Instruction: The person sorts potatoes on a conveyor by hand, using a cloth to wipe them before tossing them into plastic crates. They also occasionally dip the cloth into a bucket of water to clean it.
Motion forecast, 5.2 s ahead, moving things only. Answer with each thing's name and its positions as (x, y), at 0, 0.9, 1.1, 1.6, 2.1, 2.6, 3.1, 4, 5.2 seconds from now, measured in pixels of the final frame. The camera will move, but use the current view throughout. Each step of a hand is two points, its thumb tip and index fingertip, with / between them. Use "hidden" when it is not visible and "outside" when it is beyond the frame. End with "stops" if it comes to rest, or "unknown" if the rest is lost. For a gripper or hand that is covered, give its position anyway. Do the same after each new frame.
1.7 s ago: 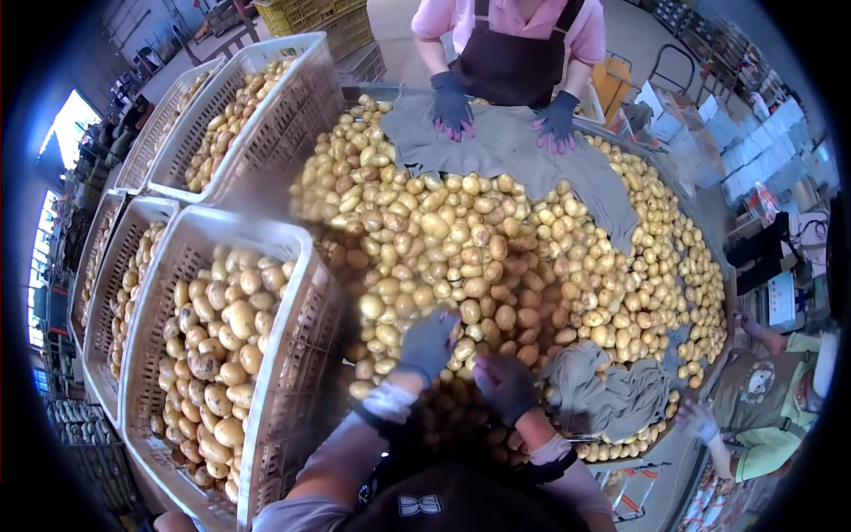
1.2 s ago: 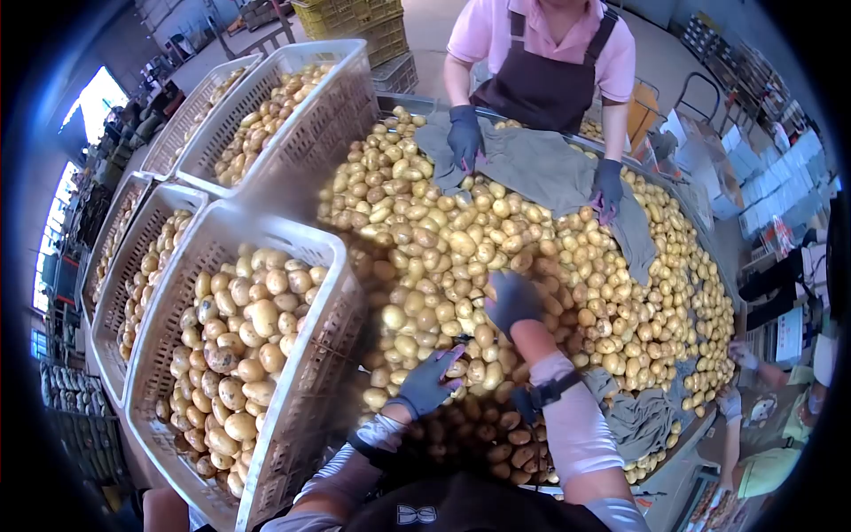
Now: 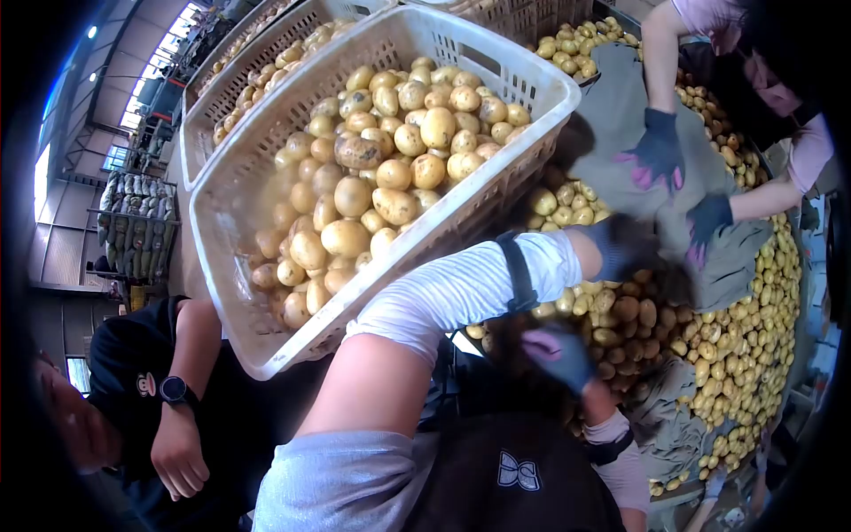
left hand: (639, 260)/(652, 263) (669, 323)/(669, 322) (676, 341)/(678, 339) (680, 333)/(691, 327) (676, 340)/(681, 332) (681, 342)/(687, 338) (681, 346)/(684, 342) (641, 228)/(653, 215) (661, 353)/(676, 336)
right hand: (534, 343)/(528, 327) (523, 365)/(512, 350) (537, 363)/(526, 350) (530, 357)/(517, 347) (529, 363)/(516, 356) (535, 367)/(518, 358) (534, 362)/(518, 358) (551, 361)/(542, 349) (684, 387)/(677, 355)

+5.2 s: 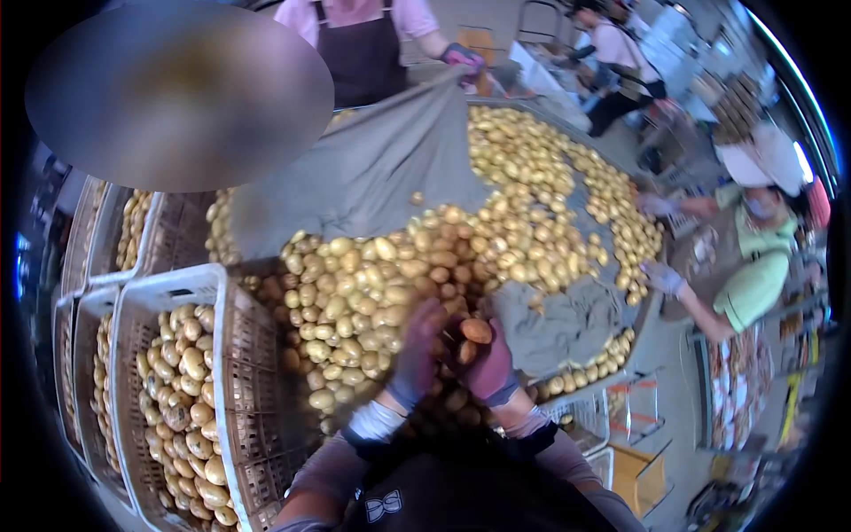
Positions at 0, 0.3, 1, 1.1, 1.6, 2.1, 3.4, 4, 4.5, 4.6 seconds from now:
grey wiping cloth: (558, 326) (558, 326) (558, 326) (558, 326) (565, 313) (582, 298) stops
handful of potatoes: (473, 336) (516, 392) hidden hidden hidden hidden hidden hidden hidden hidden
left hand: (436, 327)/(438, 304) (510, 384)/(513, 355) (442, 334)/(435, 307) (410, 325)/(400, 301) (405, 341)/(390, 311) (412, 317)/(395, 291) (380, 371)/(372, 345) (455, 379)/(459, 349) (466, 307)/(468, 283) (462, 313)/(466, 290)
right hand: (490, 314)/(457, 309) (540, 385)/(518, 370) (554, 503)/(567, 501) (575, 478)/(585, 479) (503, 310)/(521, 283) (488, 266)/(495, 243) (603, 451)/(613, 458) (529, 350)/(533, 343) (495, 348)/(504, 326) (499, 348)/(507, 325)

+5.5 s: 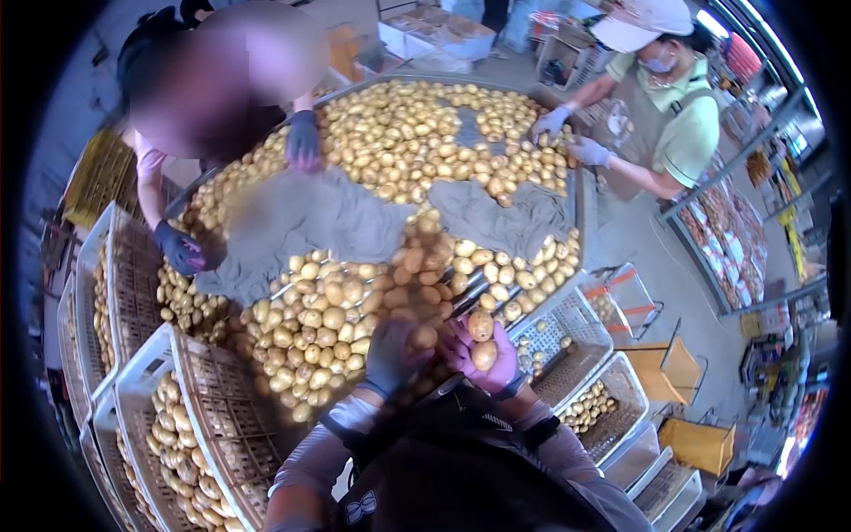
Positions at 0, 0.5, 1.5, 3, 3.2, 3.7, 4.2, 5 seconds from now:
grey wiping cloth: (503, 219) (503, 219) (498, 214) (368, 336) (385, 330) (386, 339) (366, 294) (326, 255)
handful of three potatoes: (481, 340) (583, 400) hidden hidden hidden hidden hidden hidden
left hand: (432, 347)/(417, 319) (421, 333)/(411, 302) (389, 346)/(358, 314) (268, 391)/(236, 381) (307, 370)/(287, 349) (258, 397)/(239, 402) (321, 309)/(289, 287) (315, 266)/(302, 261)
right hand: (499, 316)/(467, 316) (610, 400)/(596, 380) (467, 229)/(486, 204) (448, 284)/(439, 260) (450, 278)/(449, 266) (496, 244)/(515, 218) (388, 215)/(385, 182) (306, 199)/(299, 173)

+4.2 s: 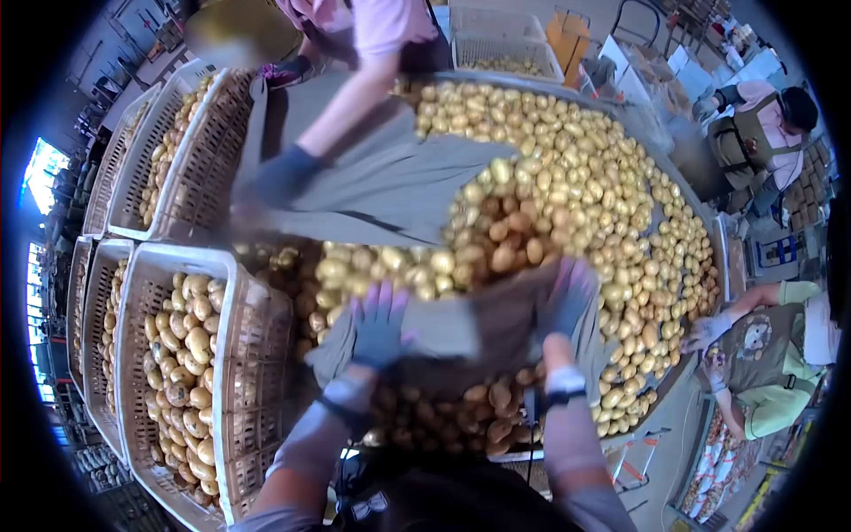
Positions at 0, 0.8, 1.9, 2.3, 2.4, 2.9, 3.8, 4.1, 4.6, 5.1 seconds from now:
grey wiping cloth: (465, 332) (454, 259) (471, 324) (451, 307) (456, 328) (460, 413) (463, 347) (477, 312) (474, 322) (455, 372)
left hand: (417, 327)/(401, 286) (442, 283)/(429, 262) (432, 366)/(425, 338) (429, 341)/(415, 313) (396, 353)/(393, 320) (397, 431)/(396, 404) (445, 384)/(442, 352) (464, 327)/(466, 291) (460, 345)/(467, 314) (416, 398)/(420, 387)
right hand: (543, 283)/(568, 253) (475, 198)/(487, 165) (461, 327)/(452, 296) (493, 285)/(498, 250) (532, 305)/(541, 282) (521, 436)/(539, 410) (465, 390)/(474, 353) (492, 307)/(506, 285) (487, 313)/(488, 297) (476, 405)/(478, 387)

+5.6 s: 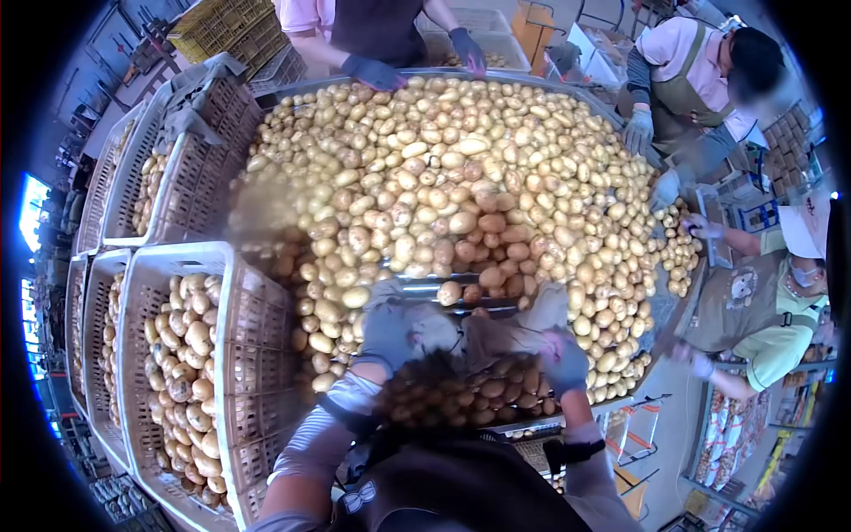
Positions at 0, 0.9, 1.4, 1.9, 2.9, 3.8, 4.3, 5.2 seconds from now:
grey wiping cloth: (472, 335) (413, 213) (401, 213) (449, 290) (467, 273) (431, 274) (423, 249) (428, 362)
left hand: (416, 333)/(413, 308) (358, 219)/(349, 195) (377, 232)/(373, 215) (443, 330)/(440, 308) (444, 340)/(449, 309) (424, 343)/(417, 309) (424, 293)/(412, 261) (380, 397)/(371, 368)
right hand: (544, 344)/(549, 329) (452, 169)/(460, 151) (436, 178)/(442, 176) (522, 281)/(536, 249) (478, 288)/(484, 276) (449, 303)/(456, 271) (449, 247)/(451, 222) (487, 391)/(496, 370)

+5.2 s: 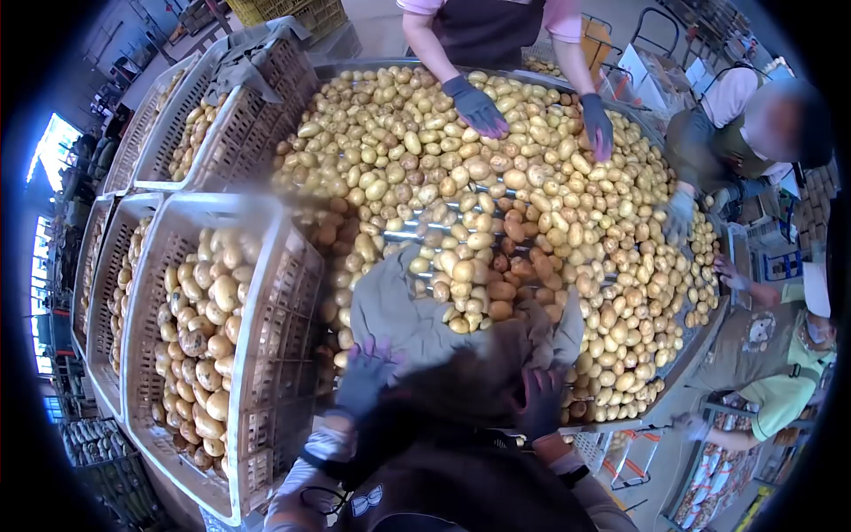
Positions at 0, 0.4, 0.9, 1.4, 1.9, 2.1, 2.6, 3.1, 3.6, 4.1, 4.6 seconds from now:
grey wiping cloth: (459, 352) (469, 282) (472, 322) (469, 265) (463, 354) (466, 339) (460, 334) (459, 309) (376, 344) (397, 305) (506, 323)
left hand: (405, 381)/(402, 350) (443, 265)/(444, 238) (410, 350)/(412, 340) (435, 298)/(430, 284) (421, 380)/(419, 350) (451, 342)/(452, 305) (436, 372)/(437, 337) (448, 341)/(453, 310) (331, 389)/(310, 376) (375, 369)/(346, 342) (435, 325)/(440, 317)
right hand: (510, 390)/(524, 371) (501, 294)/(515, 259) (480, 382)/(487, 350) (495, 265)/(498, 252) (503, 399)/(513, 372) (484, 346)/(496, 311) (479, 361)/(483, 331) (483, 313)/(480, 288) (427, 303)/(421, 280) (361, 306)/(367, 302) (591, 274)/(589, 270)

